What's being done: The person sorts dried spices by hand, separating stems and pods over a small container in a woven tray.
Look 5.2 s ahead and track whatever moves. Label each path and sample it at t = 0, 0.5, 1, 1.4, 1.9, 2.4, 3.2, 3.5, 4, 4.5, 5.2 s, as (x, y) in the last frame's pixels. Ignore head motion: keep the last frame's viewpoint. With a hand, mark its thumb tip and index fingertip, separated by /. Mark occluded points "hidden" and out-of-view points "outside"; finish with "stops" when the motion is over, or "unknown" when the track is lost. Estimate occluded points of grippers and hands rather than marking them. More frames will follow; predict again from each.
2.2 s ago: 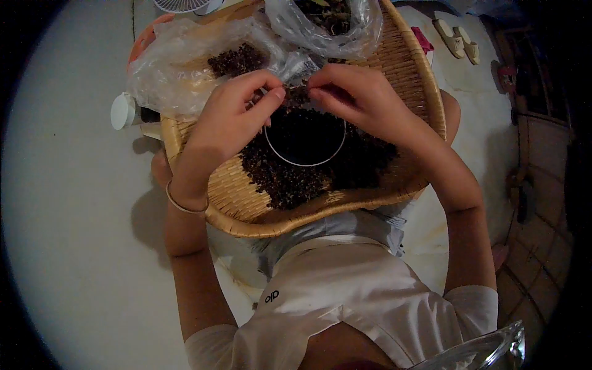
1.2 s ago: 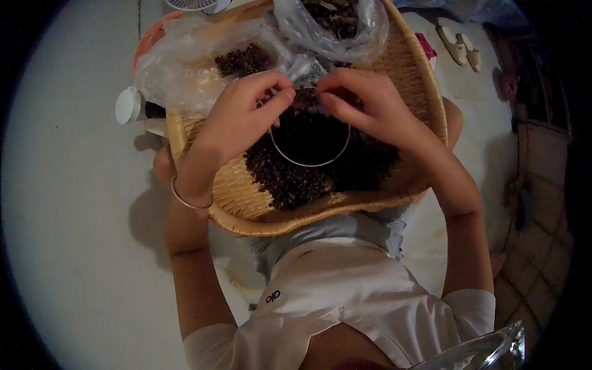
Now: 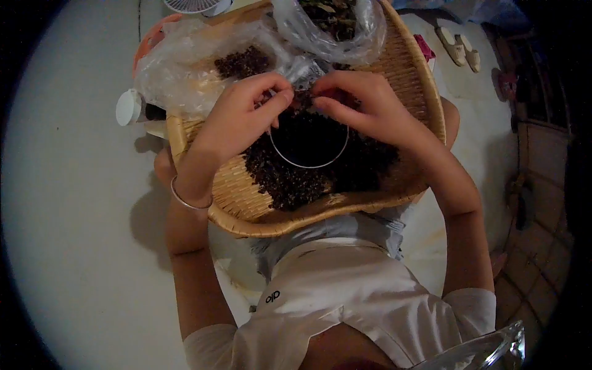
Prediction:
right hand: (323, 106)/(320, 93) (321, 106)/(318, 101) (323, 107)/(320, 99) (325, 104)/(318, 97) (319, 108)/(315, 93) (320, 110)/(315, 101) (321, 106)/(312, 99) (321, 106)/(314, 99) (321, 107)/(311, 99) stops

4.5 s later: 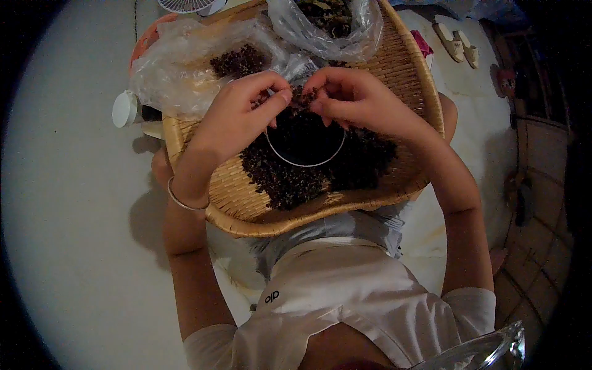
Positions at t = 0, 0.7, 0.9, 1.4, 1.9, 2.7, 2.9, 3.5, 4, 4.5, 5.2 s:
dried brown spice sprig: (302, 98) (301, 98) (301, 99) (300, 96) (301, 97) (300, 98) (301, 97) (301, 97) (300, 87) (302, 74) (302, 74)
left hand: (287, 98)/(285, 100) (289, 96)/(288, 97) (288, 96)/(289, 98) (287, 95)/(287, 99) (289, 96)/(292, 97) (288, 96)/(291, 95) (288, 96)/(292, 96) (290, 96)/(294, 97) (284, 86)/(289, 89) (283, 77)/(285, 75) (282, 77)/(281, 81)
right hand: (316, 109)/(306, 99) (316, 105)/(304, 95) (317, 102)/(304, 98) (320, 107)/(307, 95) (321, 113)/(313, 99) (324, 108)/(315, 100) (324, 108)/(318, 101) (324, 107)/(314, 102) (314, 107)/(317, 89) (314, 92)/(308, 96) (321, 95)/(319, 96)

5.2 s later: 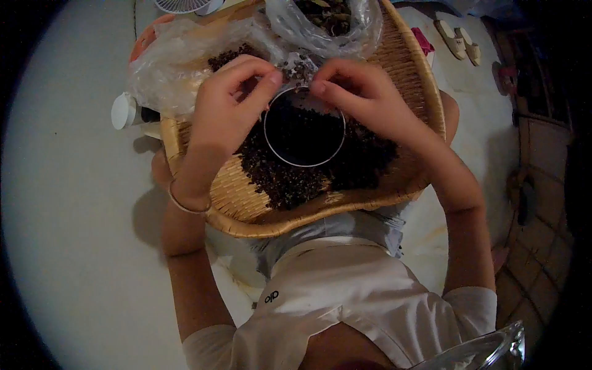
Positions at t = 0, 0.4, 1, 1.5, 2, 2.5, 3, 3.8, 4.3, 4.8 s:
dried brown spice sprig: (298, 74) (298, 84) (301, 87) (300, 89) (302, 96) (304, 97) (304, 98) stops
left hand: (277, 77)/(276, 81) (286, 90)/(278, 88) unknown
right hand: (317, 95)/(315, 96) (313, 100)/(313, 83) (315, 102)/(314, 87) (316, 103)/(315, 87) (317, 97)/(316, 91) (318, 98)/(313, 94) (318, 96)/(315, 96) (321, 92)/(316, 94) (317, 100)/(316, 96) (317, 113)/(317, 104)

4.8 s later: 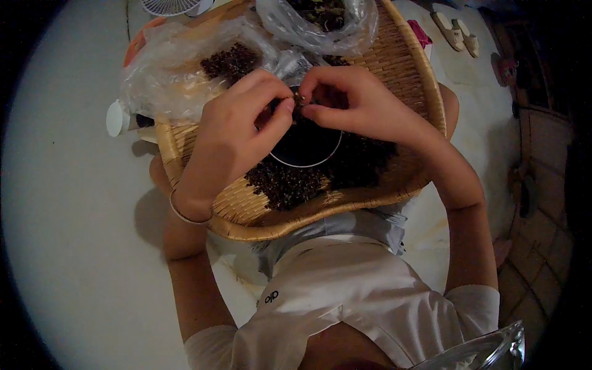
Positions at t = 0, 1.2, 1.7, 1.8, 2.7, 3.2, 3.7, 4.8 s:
dried brown spice sprig: (299, 105) (296, 103) (291, 97) (291, 90) (292, 84) (290, 85) (298, 95) (301, 100)
left hand: (285, 106)/(283, 101) (279, 99)/(278, 97) (271, 91)/(288, 96) (268, 86)/(287, 88) (270, 83)/(285, 83) (266, 87)/(282, 82) (278, 87)/(293, 86) (282, 90)/(294, 89)
right hand: (311, 116)/(312, 105) (327, 93)/(314, 90) (322, 115)/(317, 99) (315, 115)/(313, 99) (314, 98)/(312, 97) (320, 98)/(314, 97) (324, 101)/(320, 100) (325, 100)/(317, 97)

